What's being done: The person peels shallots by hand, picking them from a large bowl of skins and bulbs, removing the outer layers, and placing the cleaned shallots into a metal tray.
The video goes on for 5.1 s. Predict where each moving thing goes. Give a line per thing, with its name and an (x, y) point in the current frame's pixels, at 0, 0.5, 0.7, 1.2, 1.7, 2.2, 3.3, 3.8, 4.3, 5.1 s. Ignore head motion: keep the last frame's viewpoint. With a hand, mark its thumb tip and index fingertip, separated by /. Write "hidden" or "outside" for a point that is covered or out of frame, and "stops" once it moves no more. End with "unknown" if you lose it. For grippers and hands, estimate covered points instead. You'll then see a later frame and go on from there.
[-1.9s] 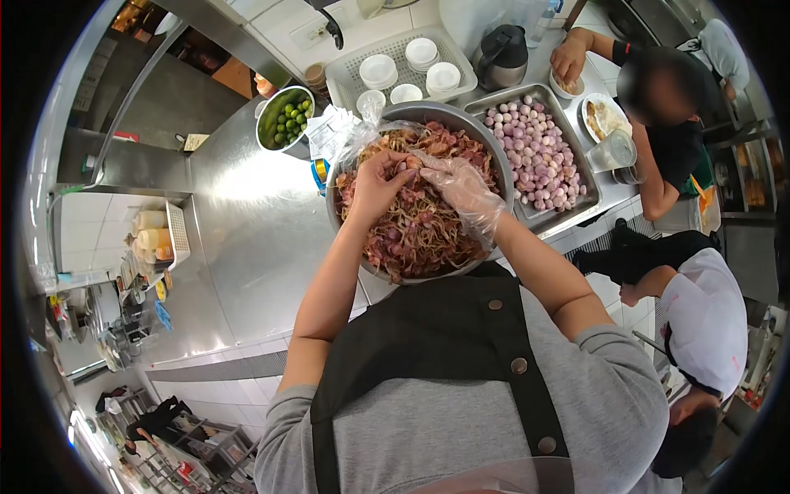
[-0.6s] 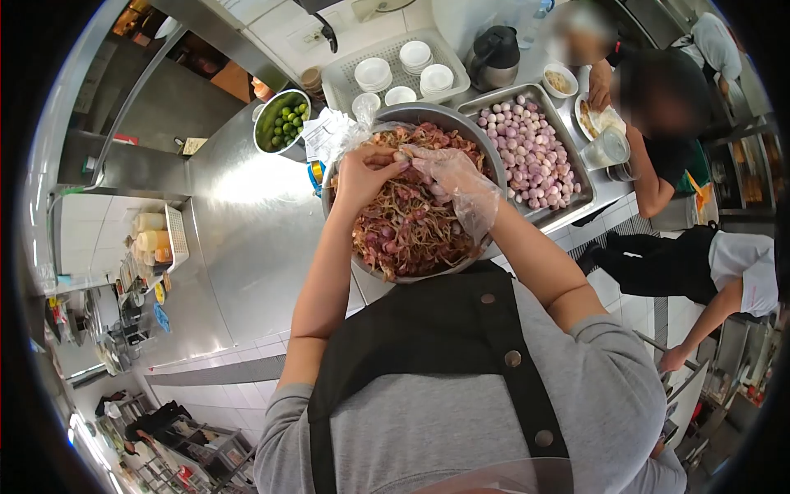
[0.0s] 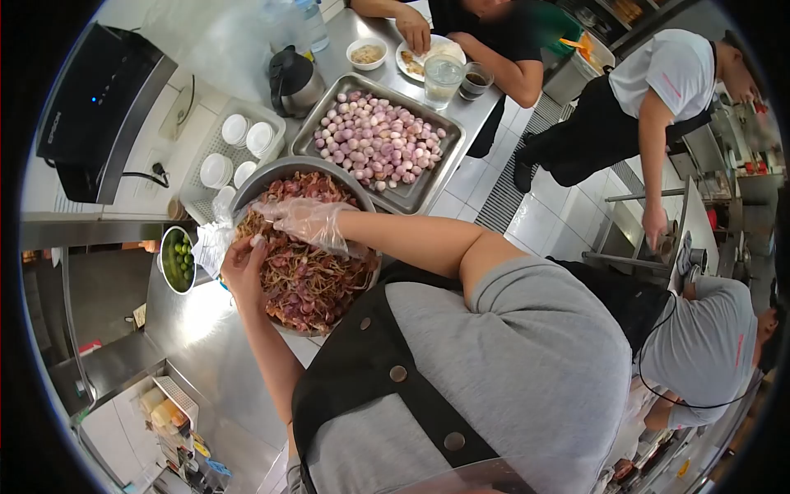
handful of peeled shallots: hidden hidden hidden (298, 233) hidden hidden (293, 243) (292, 240) (285, 239) (285, 247)
right hand: (275, 220)/(264, 202) (272, 235)/(262, 228) (278, 233)/(264, 230) (272, 219)/(262, 225) (276, 235)/(253, 228) (267, 236)/(253, 230) (262, 237)/(251, 229) (262, 240)/(249, 236) (257, 226)/(251, 230) (257, 236)/(246, 229)

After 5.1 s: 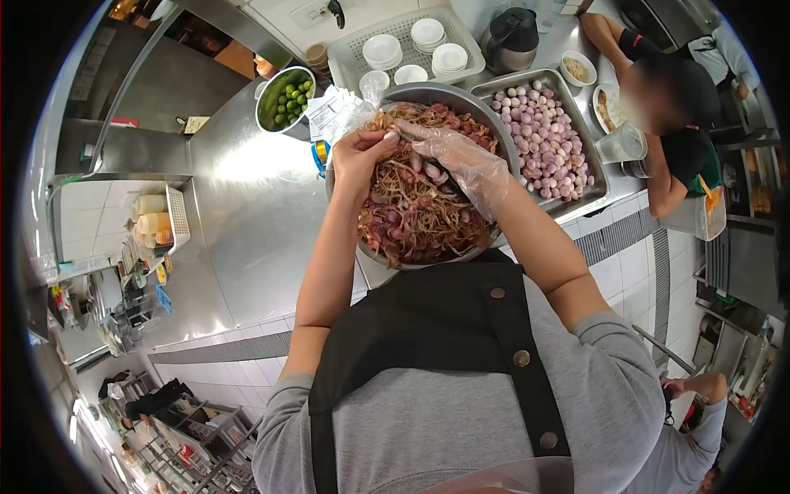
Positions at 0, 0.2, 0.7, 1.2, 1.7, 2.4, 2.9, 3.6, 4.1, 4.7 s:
small paring knife: (437, 167) (438, 167) (443, 168) hidden hidden hidden (452, 190) hidden hidden hidden
small pale shallot: (391, 136) (394, 138) (395, 141) (395, 141) (394, 142) (430, 163) (427, 167) (401, 172) (405, 190) (420, 224)
handful of peeled shallots: (431, 170) (430, 168) (431, 159) (428, 163) (447, 166) (474, 206) (458, 210) (437, 216) hidden hidden
left hand: (394, 135)/(387, 133) (397, 137)/(389, 133) (398, 142)/(390, 134) (400, 137)/(394, 129) (398, 141)/(388, 125) (434, 168)/(425, 147) (433, 173)/(426, 155) (400, 182)/(399, 158) (404, 193)/(405, 175) (420, 228)/(424, 198)
right hand: (416, 141)/(401, 124) (413, 140)/(398, 126) (411, 133)/(396, 131) (411, 140)/(398, 130) (435, 137)/(416, 129) (455, 178)/(439, 145) (439, 174)/(426, 152) (423, 184)/(418, 156) (418, 213)/(412, 178) (424, 253)/(428, 221)

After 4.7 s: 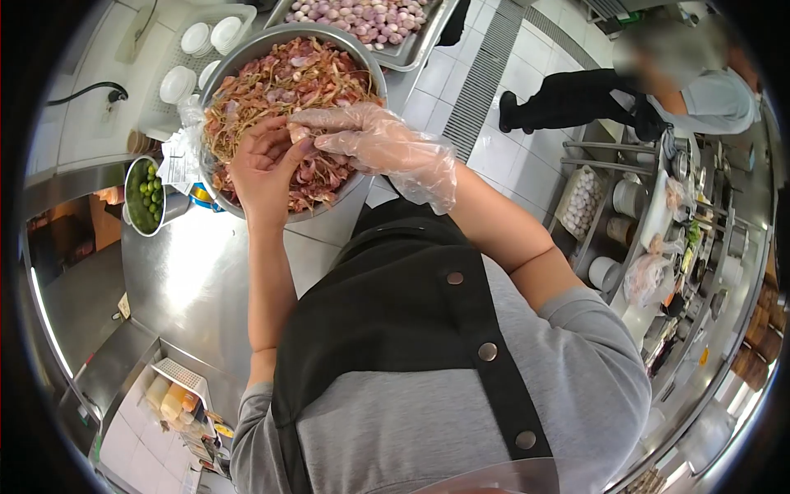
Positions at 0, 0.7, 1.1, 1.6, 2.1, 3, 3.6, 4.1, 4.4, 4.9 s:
small pale shallot: (300, 133) (270, 148) (277, 132) (269, 136) (254, 142) (274, 127) (264, 121) (261, 115) (257, 126) (258, 116)
handful of peeled shallots: hidden (335, 168) hidden hidden hidden (325, 141) (309, 138) (315, 119) (319, 108) (325, 92)
left hand: (305, 138)/(285, 115) (277, 148)/(253, 125) (282, 135)/(268, 118) (275, 136)/(260, 124) (253, 151)/(240, 138) (274, 127)/(270, 125) (266, 121)/(261, 113) (261, 109)/(254, 97) (260, 118)/(256, 100) (251, 114)/(255, 92)
right hand: (323, 145)/(303, 124) (305, 133)/(283, 126) (299, 139)/(280, 115) (287, 138)/(270, 123) (267, 132)/(251, 128) (284, 120)/(264, 116) (271, 112)/(256, 107) (272, 113)/(258, 104) (269, 122)/(247, 112) (293, 60)/(279, 51)

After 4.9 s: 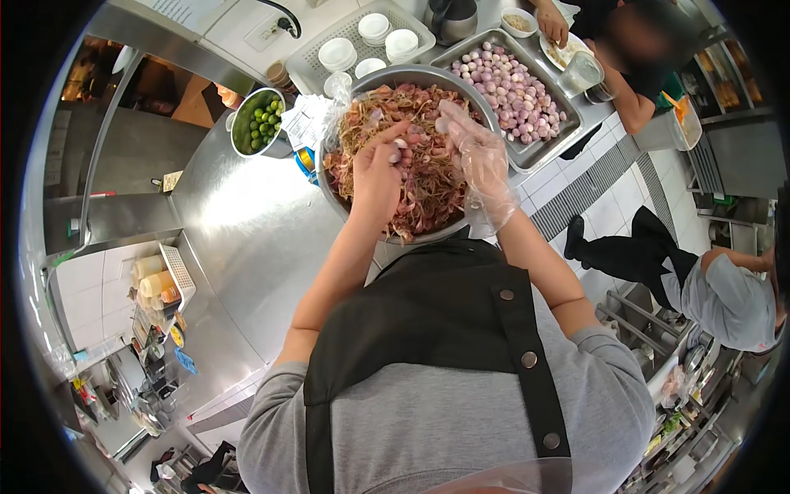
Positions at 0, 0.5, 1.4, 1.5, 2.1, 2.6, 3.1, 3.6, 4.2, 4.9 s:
small paring knife: hidden (478, 184) (477, 148) (478, 145) (472, 118) (458, 115) (443, 149) (444, 156) (452, 130) (439, 133)
small pale shallot: (400, 144) (488, 69) hidden hidden hidden hidden hidden hidden hidden hidden
handful of peeled shallots: (459, 163) (471, 175) (479, 174) (480, 172) (481, 147) (474, 147) hidden hidden hidden (454, 150)
round pinkish shallot: hidden hidden hidden hidden (416, 95) (423, 122) (419, 143) (421, 149) (426, 115) (401, 124)
left hand: (396, 140)/(408, 124) (487, 42)/(494, 48) (416, 88)/(414, 84) (412, 95)/(410, 89) (419, 100)/(415, 92) (432, 134)/(425, 107) (418, 154)/(411, 135) (424, 161)/(415, 145) (422, 137)/(411, 106) (404, 121)/(400, 112)
right hand: (451, 124)/(444, 106) (478, 131)/(455, 140) (470, 146)/(455, 124) (471, 145)/(455, 123) (473, 103)/(456, 98) (460, 122)/(444, 98) (439, 150)/(421, 118) (443, 157)/(422, 135) (448, 130)/(430, 105) (430, 116)/(408, 106)

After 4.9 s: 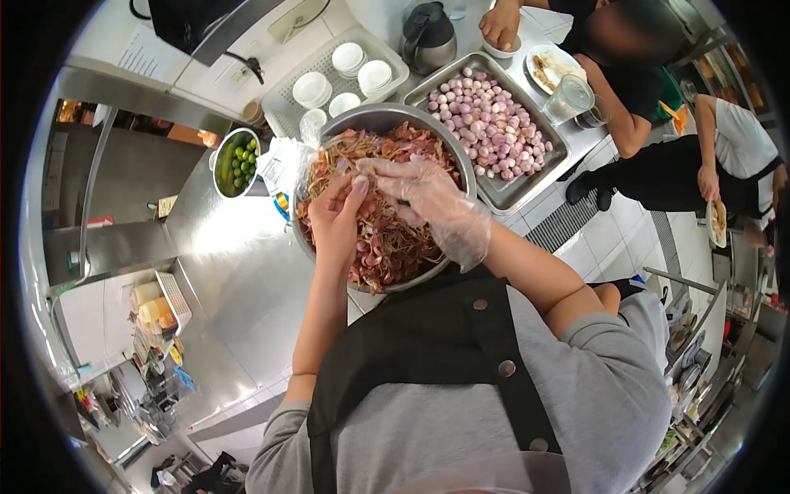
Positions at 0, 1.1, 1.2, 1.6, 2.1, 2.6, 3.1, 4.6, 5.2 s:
small paring knife: (395, 196) (402, 163) (399, 168) (394, 174) (415, 148) (399, 156) hidden hidden hidden
handful of peeled shallots: (411, 215) (428, 197) (425, 201) (425, 197) (426, 191) (427, 186) hidden (393, 210) (411, 214)
round pinkish shallot: (360, 183) (371, 159) (370, 161) (366, 163) (362, 161) (349, 163) (355, 172) (342, 182) (360, 195)
left hand: (362, 181)/(360, 168) (369, 165)/(364, 139) (369, 167)/(360, 141) (371, 165)/(362, 145) (361, 163)/(359, 139) (358, 170)/(340, 138) (363, 178)/(353, 155) (344, 190)/(332, 187) (360, 210)/(340, 209)
right hand: (384, 181)/(364, 167) (402, 166)/(384, 141) (394, 178)/(375, 145) (387, 175)/(371, 147) (409, 145)/(394, 132) (400, 164)/(380, 137) (381, 181)/(358, 159) (355, 186)/(344, 170) (377, 178)/(371, 179)

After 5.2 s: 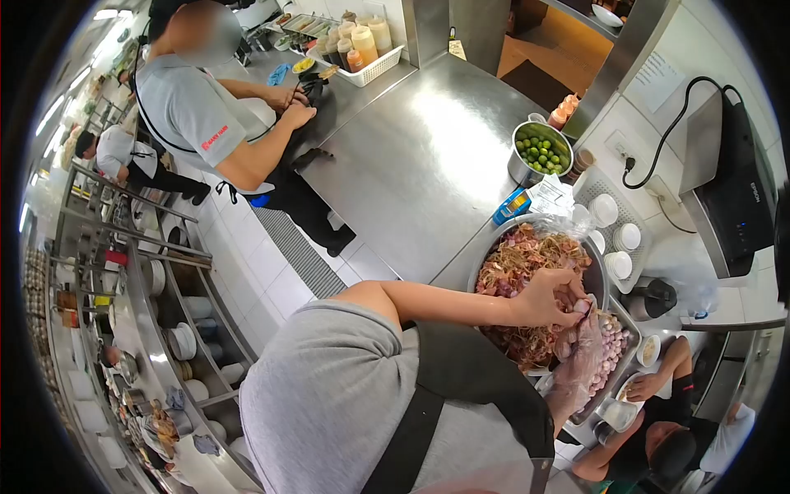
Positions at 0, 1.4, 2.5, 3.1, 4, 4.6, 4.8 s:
round pinkish shallot: (583, 306) (561, 260) (569, 260) (571, 266) (571, 270) stops
left hand: (579, 312)/(578, 296) (564, 261)/(565, 252) (565, 264)/(573, 250) (568, 271)/(576, 256) (570, 272)/(577, 257) (568, 276)/(576, 260) (568, 279)/(575, 262)
right hand: (593, 315)/(585, 306) (567, 331)/(565, 312) (572, 284)/(579, 258) (573, 291)/(585, 263) (578, 294)/(584, 271) (582, 299)/(599, 275) (571, 299)/(586, 269)

